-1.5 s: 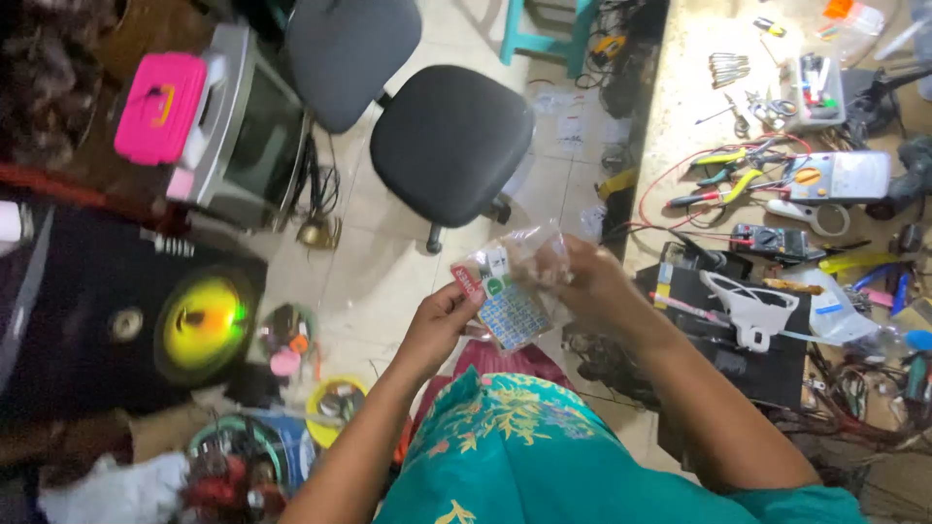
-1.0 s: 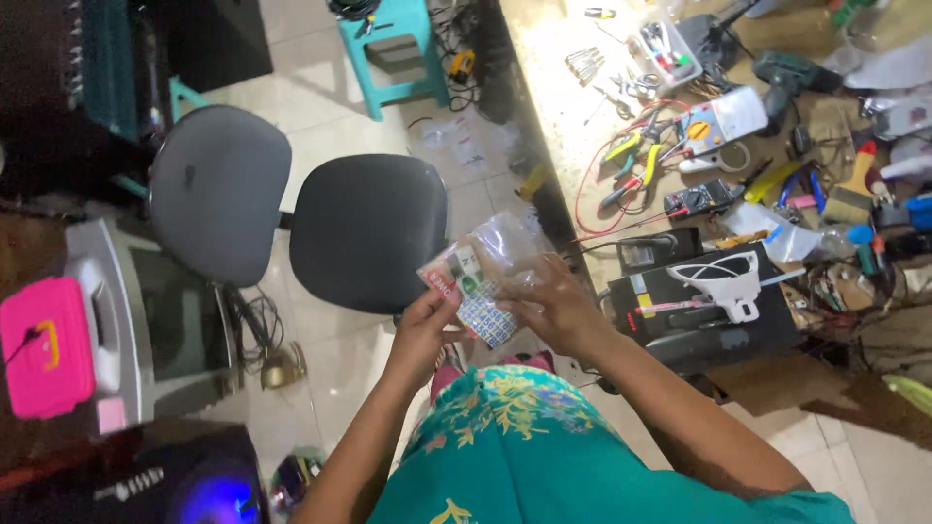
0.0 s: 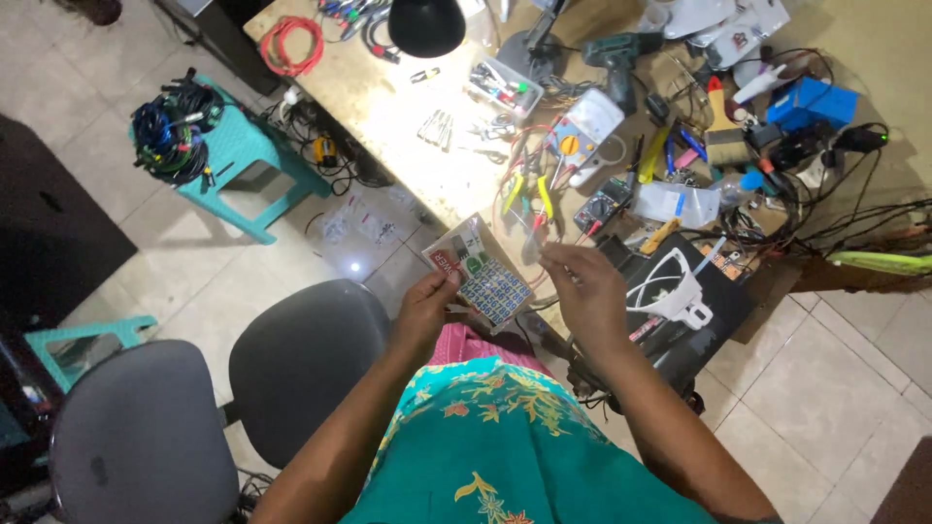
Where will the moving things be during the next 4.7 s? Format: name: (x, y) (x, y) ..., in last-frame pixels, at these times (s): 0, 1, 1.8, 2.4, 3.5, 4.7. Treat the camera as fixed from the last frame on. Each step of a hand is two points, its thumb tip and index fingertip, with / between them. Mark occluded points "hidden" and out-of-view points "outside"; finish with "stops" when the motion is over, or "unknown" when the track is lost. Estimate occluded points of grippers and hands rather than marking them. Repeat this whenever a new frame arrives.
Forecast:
clear plastic bag of colored labels: (484, 269) (472, 172) (485, 237) (362, 263) (385, 159) (340, 220)
blue number sticker sheet: (494, 291) (464, 184) (461, 242) (334, 266) (366, 145) (337, 212)
left hand: (461, 273)/(471, 277) (463, 153)/(464, 162) (461, 257)/(479, 232) (330, 273)/(358, 260) (369, 134)/(377, 125) (345, 186)/(349, 197)
right hand: (543, 260)/(543, 256) (490, 177)/(508, 173) (537, 208)/(534, 214) (399, 252)/(416, 237) (416, 167)/(432, 150) (351, 236)/(348, 233)

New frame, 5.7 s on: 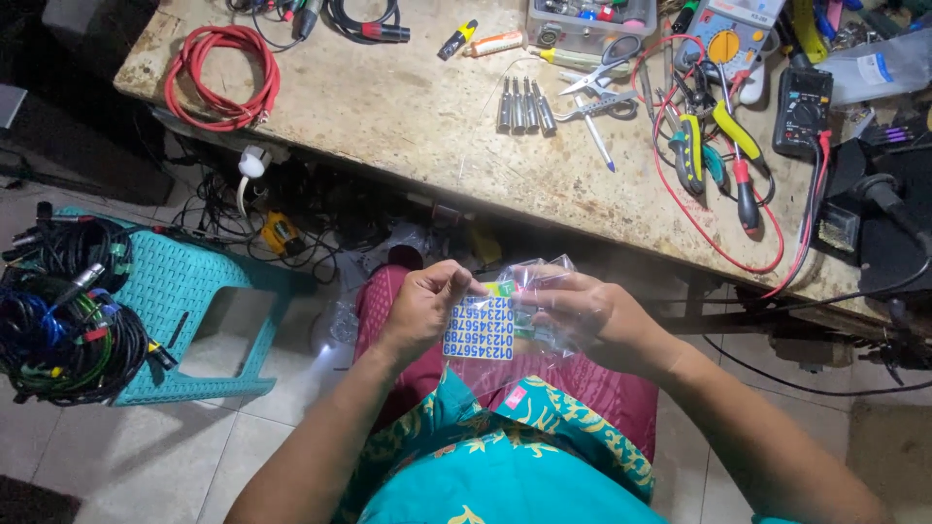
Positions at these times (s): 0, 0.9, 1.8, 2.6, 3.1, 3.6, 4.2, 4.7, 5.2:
clear plastic bag of colored labels: (513, 311) (514, 311) (518, 308) (509, 273) (497, 269) (401, 116) (431, 71) stops
blue number sticker sheet: (479, 327) (481, 321) (495, 321) (520, 268) (550, 242) (580, 204) (564, 192) stops
left hand: (474, 272)/(488, 295) (455, 270)/(466, 251) (465, 277)/(474, 272) (451, 248)/(447, 242) (448, 265)/(442, 248) (381, 145)/(360, 146) (434, 346)/(436, 341) (418, 438)/(411, 431) (403, 332)/(386, 291)
right hand: (546, 320)/(517, 296) (526, 336)/(510, 301) (538, 340)/(535, 323) (571, 296)/(564, 282) (587, 232)/(585, 237) (620, 178)/(618, 174) (618, 351)/(621, 343) (603, 445)/(606, 431) (517, 359)/(520, 380)

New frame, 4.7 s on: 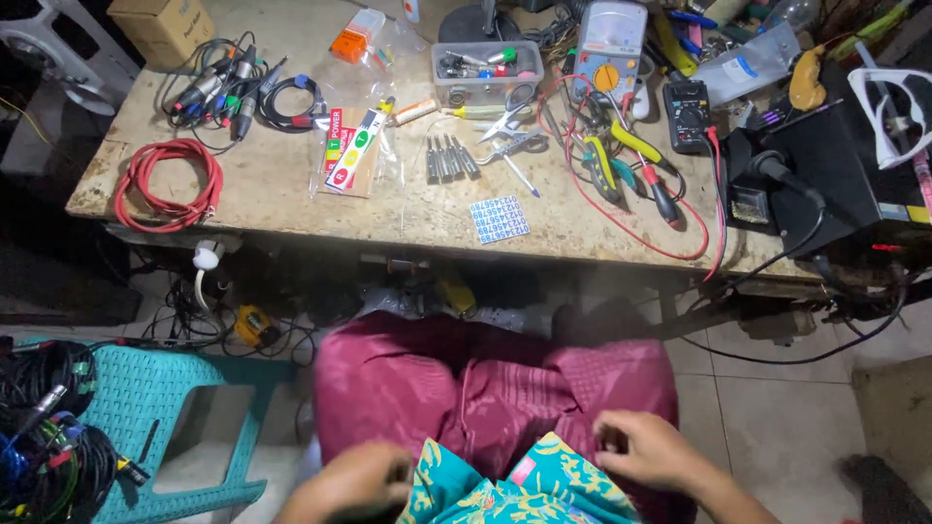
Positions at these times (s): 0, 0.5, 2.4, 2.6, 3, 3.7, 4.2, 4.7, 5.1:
blue number sticker sheet: (498, 220) (498, 220) (498, 220) (498, 220) (498, 220) (498, 220) (494, 220) (502, 232) (476, 208)
left hand: (410, 495)/(403, 488) (386, 392)/(363, 356) (459, 339)/(455, 336) (476, 329)/(474, 329) (458, 377)/(456, 375) (455, 239)/(458, 233) (490, 205)/(484, 180) (506, 230)/(497, 193) (479, 198)/(466, 191)
right hand: (599, 459)/(599, 444) (497, 391)/(508, 414) unknown

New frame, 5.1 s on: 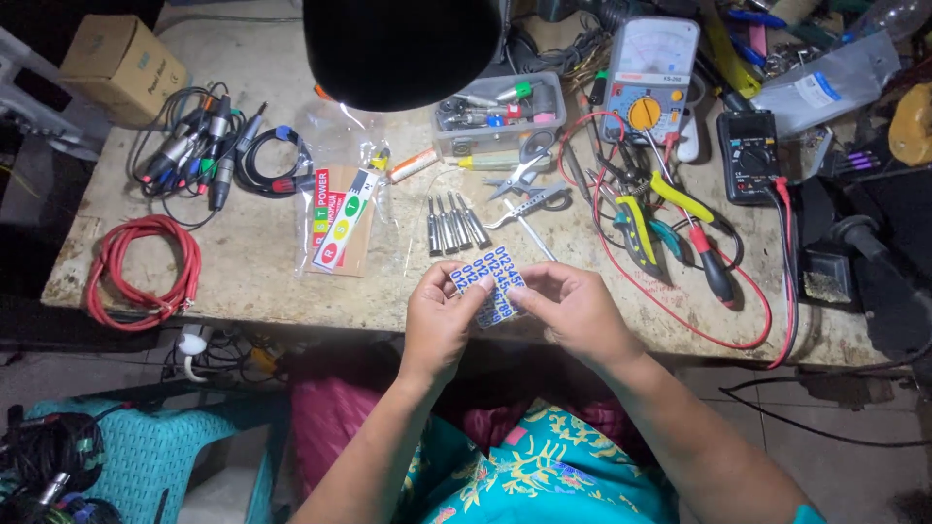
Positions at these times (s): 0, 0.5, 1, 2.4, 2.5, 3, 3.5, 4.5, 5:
blue number sticker sheet: (491, 285) (480, 289) (480, 284) (449, 255) (450, 254) (454, 245) (443, 237) (467, 256) (460, 248)
small black-handled scissors: (527, 173) (527, 173) (527, 173) (527, 173) (527, 173) (536, 181) (577, 224) (559, 296) (571, 310)
left hand: (493, 283)/(477, 270) (474, 292)/(455, 264) (472, 288)/(456, 261) (447, 264)/(442, 250) (452, 265)/(444, 251) (461, 262)/(447, 249) (448, 257)/(439, 240) (471, 271)/(464, 258) (464, 267)/(458, 247)
right hand: (506, 296)/(503, 274) (506, 274)/(504, 247) (508, 278)/(510, 248) (556, 202)/(544, 194) (538, 169)/(526, 161) (562, 160)/(552, 145) (611, 219)/(605, 210) (571, 328)/(577, 275) (581, 340)/(591, 305)

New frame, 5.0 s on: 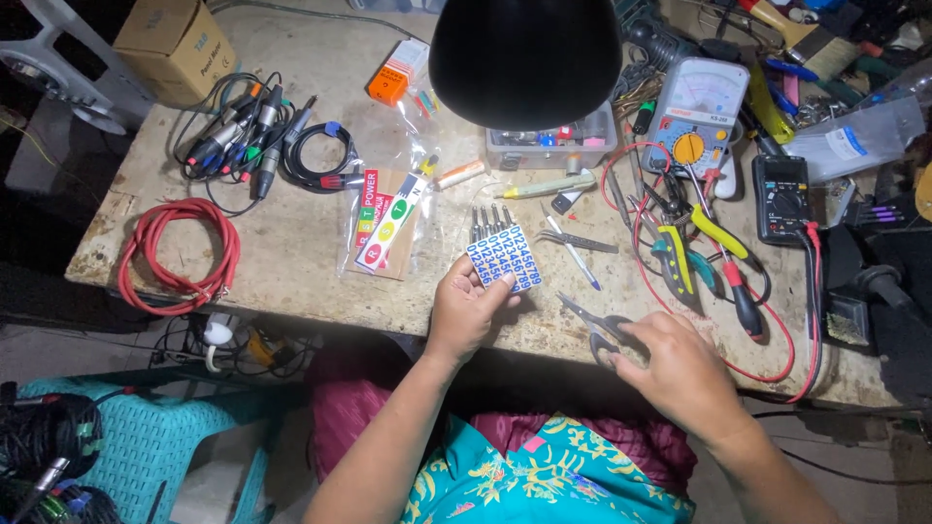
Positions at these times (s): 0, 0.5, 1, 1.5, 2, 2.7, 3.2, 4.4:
blue number sticker sheet: (504, 259) (497, 250) (500, 254) (523, 266) (519, 271) (515, 271) (518, 277) (528, 287)
small black-handled scissors: (603, 329) (602, 337) (595, 325) (575, 335) (570, 340) (565, 339) (567, 341) (578, 348)
left hand: (513, 279)/(504, 258) (502, 266)/(500, 253) (508, 265)/(499, 256) (533, 279)/(521, 270) (529, 284)/(516, 276) (526, 286)/(513, 278) (530, 292)/(518, 282) (533, 280)/(529, 282)
right hand: (614, 360)/(624, 326) (620, 362)/(622, 342) (589, 357)/(589, 336) (558, 350)/(558, 346) (554, 354)/(556, 349) (555, 357)/(561, 355) (554, 357)/(563, 357) (560, 360)/(570, 361)

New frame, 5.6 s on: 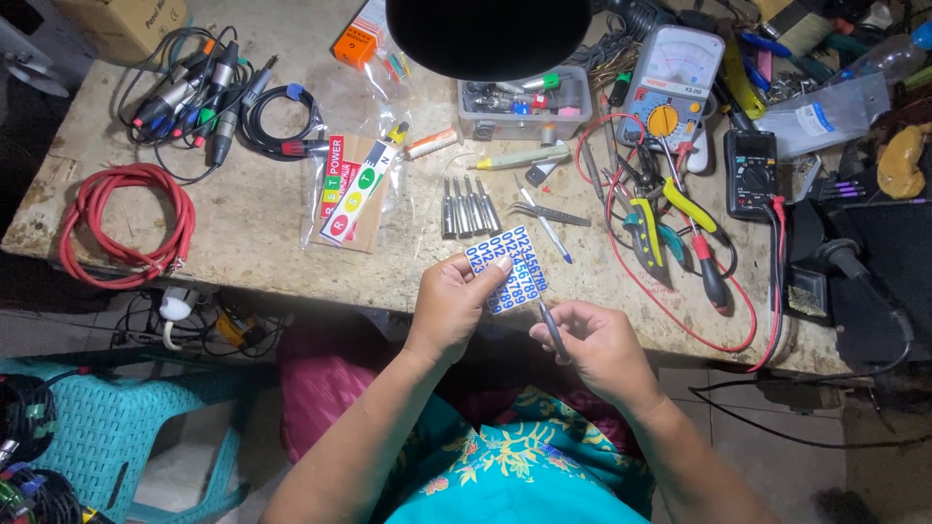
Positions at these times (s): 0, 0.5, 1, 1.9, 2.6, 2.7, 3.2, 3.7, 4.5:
blue number sticker sheet: (507, 269) (514, 276) (515, 280) (528, 281) (528, 276) (525, 277) (513, 257) (586, 220) hidden
small black-handled scissors: (548, 314) (552, 315) (553, 312) (565, 310) (567, 303) (567, 304) (638, 247) (627, 188) (614, 181)
narrow strip of number stickers: hidden hidden hidden (565, 261) (565, 253) (546, 172) (546, 172) (532, 178) (512, 186)
left hand: (513, 260)/(510, 267) (523, 269)/(520, 273) (525, 272)/(522, 274) (539, 273)/(535, 275) (539, 268)/(535, 272) (535, 265)/(531, 271) (525, 249)/(520, 245) (548, 175)/(551, 179) (495, 195)/(492, 189)
right hand: (532, 328)/(542, 329) (536, 328)/(544, 330) (535, 326)/(543, 327) (546, 319)/(554, 320) (545, 309)/(554, 311) (545, 306)/(555, 309) (633, 272)/(655, 258) (632, 225)/(633, 218) (519, 206)/(512, 192)

